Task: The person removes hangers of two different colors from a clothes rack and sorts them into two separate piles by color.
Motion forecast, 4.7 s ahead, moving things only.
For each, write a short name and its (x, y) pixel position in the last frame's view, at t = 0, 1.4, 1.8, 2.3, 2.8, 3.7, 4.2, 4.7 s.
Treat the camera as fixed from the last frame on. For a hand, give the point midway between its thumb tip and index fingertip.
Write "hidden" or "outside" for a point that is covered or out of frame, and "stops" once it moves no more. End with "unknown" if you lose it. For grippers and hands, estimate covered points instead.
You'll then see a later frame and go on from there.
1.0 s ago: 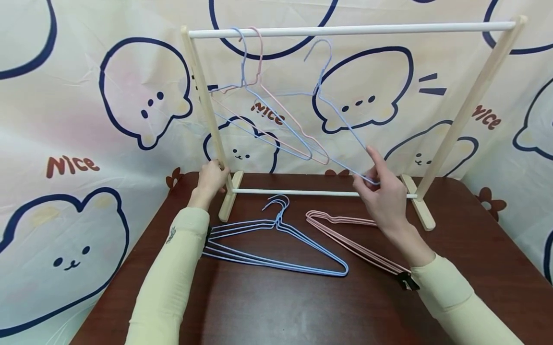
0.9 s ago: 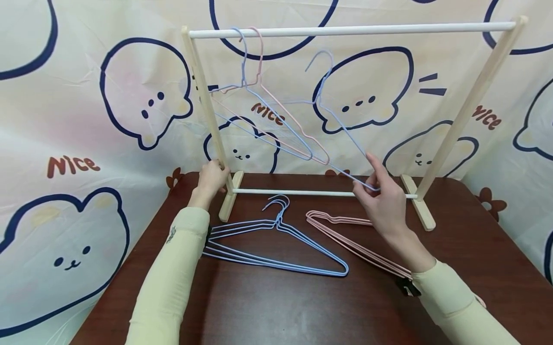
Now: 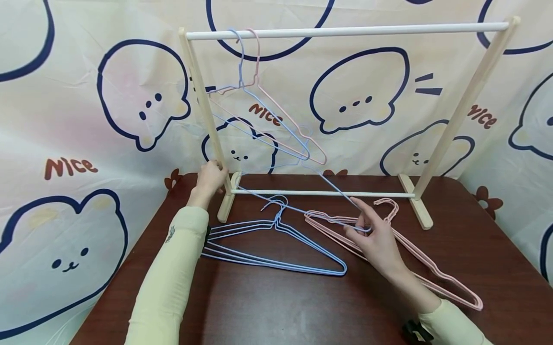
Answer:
blue wire hanger: (304, 189) (275, 229) (276, 231) (275, 241) stops
right hand: (342, 213) (315, 241) (318, 243) (321, 255) (318, 233) (316, 159) (301, 149) (307, 148)

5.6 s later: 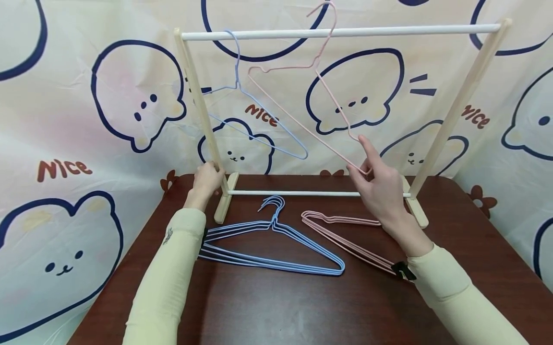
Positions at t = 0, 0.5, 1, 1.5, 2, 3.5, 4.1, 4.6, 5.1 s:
pink wire hanger: (312, 96) (334, 109) (358, 147) (362, 189) (374, 208) (381, 233) (371, 235) stops
right hand: (349, 151) (369, 169) (396, 200) (409, 228) (424, 246) (440, 274) (421, 249) (396, 229) (368, 205)

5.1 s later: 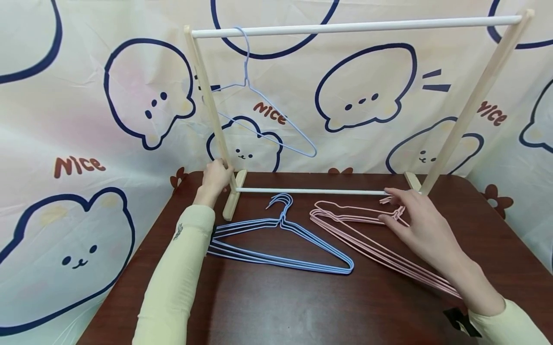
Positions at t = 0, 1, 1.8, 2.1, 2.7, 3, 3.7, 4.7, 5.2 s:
blue wire hanger: (251, 107) (251, 107) (251, 107) (250, 108) (251, 98) (267, 96) (292, 114) (296, 188) (282, 208)
right hand: (378, 204) (331, 164) (299, 144) (301, 142) (308, 136) (322, 140) (354, 166) (364, 223) (347, 234)

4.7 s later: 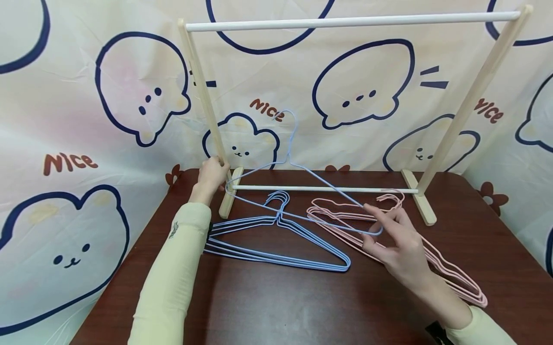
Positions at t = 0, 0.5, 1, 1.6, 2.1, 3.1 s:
blue wire hanger: (293, 186) (278, 206) (283, 211) (285, 215) (285, 213) (288, 217)
right hand: (361, 221) (344, 232) (336, 232) (332, 232) (338, 230) (337, 240)

